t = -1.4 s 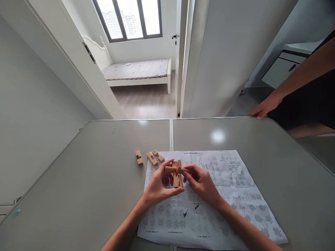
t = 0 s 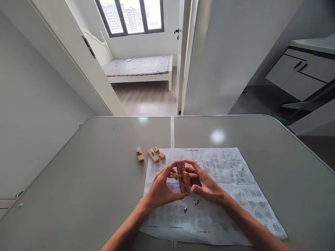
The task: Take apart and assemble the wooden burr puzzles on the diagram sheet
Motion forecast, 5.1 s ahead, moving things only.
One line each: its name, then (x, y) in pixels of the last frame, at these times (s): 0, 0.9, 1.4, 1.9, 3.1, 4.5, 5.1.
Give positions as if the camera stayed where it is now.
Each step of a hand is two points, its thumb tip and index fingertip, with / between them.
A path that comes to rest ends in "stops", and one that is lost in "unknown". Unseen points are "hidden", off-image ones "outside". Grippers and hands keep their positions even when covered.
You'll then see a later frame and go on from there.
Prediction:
flat wooden plank with oval slot (marked 2): (183, 176) (161, 156) (177, 168) (180, 168) (182, 167) (190, 177) (183, 174)
flat wooden plank with cross slot (marked 1): (183, 178) (163, 161) (175, 174) (177, 179) hidden (168, 179) (168, 179)
flat wooden plank with C-shaped notch: (186, 178) (186, 168) (170, 180) (170, 180) (167, 176) (170, 166) hidden
left hand: (188, 193)/(182, 162) (172, 170)/(159, 149) (185, 188)/(176, 161) (187, 197)/(174, 154) (179, 170)/(174, 168) (170, 167)/(170, 162) (183, 182)/(182, 167)
right hand: (191, 188)/(180, 163) (186, 176)/(185, 159) (185, 170)/(183, 169) (188, 170)/(189, 173) (189, 175)/(189, 177) (188, 168)/(194, 178) (185, 172)/(181, 165)

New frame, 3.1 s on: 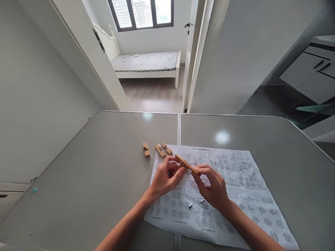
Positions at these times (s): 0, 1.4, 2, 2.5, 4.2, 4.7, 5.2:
flat wooden plank with oval slot (marked 2): (187, 165) (194, 175) (188, 172) (181, 177) (171, 175) stops
flat wooden plank with C-shaped notch: (172, 173) (175, 163) hidden hidden (162, 161) stops
left hand: (184, 168)/(180, 165) (174, 165)/(175, 159) (188, 180)/(187, 165) (181, 184)/(189, 166) (151, 147)/(148, 143) stops
right hand: (195, 173)/(195, 176) (194, 167)/(199, 177) (190, 170)/(186, 163) (190, 168)/(187, 165) unknown

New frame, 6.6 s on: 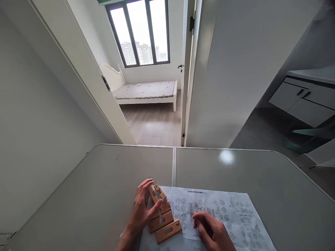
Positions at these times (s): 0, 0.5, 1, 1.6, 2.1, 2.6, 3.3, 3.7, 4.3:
flat wooden plank with oval slot (marked 2): (169, 231) (169, 231) (169, 231) (169, 231) (168, 229) (154, 212) (162, 203) stops
flat wooden plank with cross slot (marked 1): (161, 221) (161, 221) (161, 221) (161, 221) (161, 221) (153, 204) stops
flat wooden plank with C-shaped notch: (161, 211) (161, 211) (161, 211) (161, 211) (161, 211) (151, 195) stops
pale notched wooden block (marked 1): hidden hidden hidden hidden hidden hidden (175, 213) (192, 216) (194, 218)
pale notched wooden block (marked 2): (154, 195) (157, 191) (155, 189) hidden hidden hidden (181, 209) stops
pale notched wooden block (marked 3): (160, 192) (161, 188) (159, 187) hidden hidden (187, 222) (193, 213) (207, 202) (206, 201)
left hand: (159, 198)/(154, 183) (166, 192)/(162, 178) (166, 193)/(160, 179) outside/(209, 246) (208, 250)/(211, 242) (194, 241)/(191, 207) (183, 240)/(178, 201) (191, 224)/(199, 205) (192, 222)/(201, 220)
right hand: (197, 221)/(193, 222) (198, 221)/(193, 223) (198, 220)/(193, 223) (203, 214)/(198, 217) (206, 211)/(201, 214) (201, 216)/(197, 216) (194, 226)/(194, 220) (211, 210)/(209, 207) (211, 210)/(207, 203)

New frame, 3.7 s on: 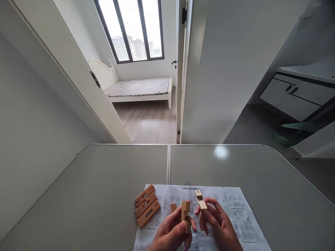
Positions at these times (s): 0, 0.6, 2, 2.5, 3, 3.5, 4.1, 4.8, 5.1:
pale notched wooden block (marked 1): (186, 216) (189, 217) (192, 223) (195, 232) (196, 227) (197, 226) (199, 234) (198, 233) (184, 229)
pale notched wooden block (marked 3): (201, 200) (200, 198) (197, 213) (198, 219) (197, 219) (197, 222) (199, 227) (196, 226) (183, 221)
left hand: (184, 225)/(192, 204) (186, 222)/(195, 219) (194, 229)/(192, 202) (201, 250)/(200, 216) (196, 239)/(197, 210) (198, 239)/(195, 213) (194, 234)/(197, 226) outside/(197, 217) (193, 249)/(182, 215)
right hand: (205, 208)/(203, 204) (204, 208)/(201, 200) (202, 214)/(193, 199) (205, 218)/(192, 212) (200, 220)/(191, 209) (201, 226)/(194, 224) (201, 230)/(201, 231) (202, 219)/(195, 221) (200, 216)/(193, 220)

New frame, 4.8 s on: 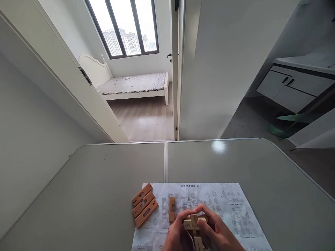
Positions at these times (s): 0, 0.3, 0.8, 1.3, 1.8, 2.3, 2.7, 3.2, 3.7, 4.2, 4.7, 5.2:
pale notched wooden block (marked 1): (196, 232) (182, 230) (182, 223) (174, 209) (175, 210) (178, 211) (183, 217) (187, 221) (185, 217) (185, 216) (185, 216) (187, 218)
pale notched wooden block (marked 2): (172, 209) (172, 209) (178, 211) (183, 212) (201, 212) (204, 225) (199, 229) (196, 228) (194, 218) stops
pale notched wooden block (marked 3): (194, 224) (181, 221) (182, 215) (171, 203) (173, 204) (176, 205) (181, 210) (187, 215) (183, 210) (183, 210) (182, 209) (186, 212)
left hand: outside/(195, 215) (191, 250)/(180, 215) (188, 241)/(181, 209) (181, 218)/(170, 197) (183, 220)/(172, 198) (186, 222)/(173, 199) (189, 230)/(179, 203) (188, 230)/(186, 207) (190, 228)/(181, 202) (191, 226)/(182, 202) (190, 225)/(182, 203) (188, 225)/(186, 205)
right hand: (199, 218)/(193, 220) (197, 215)/(191, 218) (185, 232)/(188, 225) (188, 233)/(182, 205) (207, 215)/(190, 202) (202, 209)/(190, 214) (197, 212)/(180, 215) (198, 229)/(179, 215) (196, 218)/(190, 220) (195, 221)/(193, 222) (194, 222)/(192, 220) (196, 219)/(192, 220)

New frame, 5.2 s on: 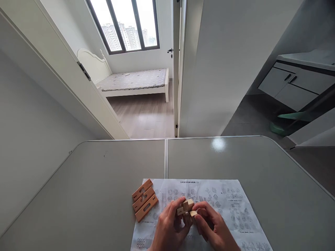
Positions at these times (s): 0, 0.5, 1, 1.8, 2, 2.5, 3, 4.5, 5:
pale notched wooden block (marked 1): (186, 213) (187, 215) (186, 217) (186, 218) (186, 218) (186, 222) (187, 222) (190, 227) (192, 232)
pale notched wooden block (marked 2): (192, 214) (193, 215) (191, 216) (191, 214) (190, 215) (189, 221) (190, 221) (191, 222) (194, 231)
pale notched wooden block (marked 3): (185, 207) (185, 208) (183, 210) (183, 211) (182, 210) (183, 215) (184, 215) (189, 219) (188, 231)
left hand: (187, 220)/(185, 200) (190, 224)/(185, 203) (193, 231)/(184, 205) (192, 225)/(183, 206) (190, 223)/(183, 206) (190, 229)/(185, 211) (190, 229)/(187, 211) outside/(190, 216) outside/(191, 215)
right hand: (196, 214)/(192, 215) (198, 212)/(194, 216) (196, 216)/(190, 203) (196, 217)/(187, 205) (195, 218)/(187, 205) (194, 226)/(185, 208) (194, 223)/(187, 208) (195, 223)/(193, 229) (195, 216)/(205, 245)

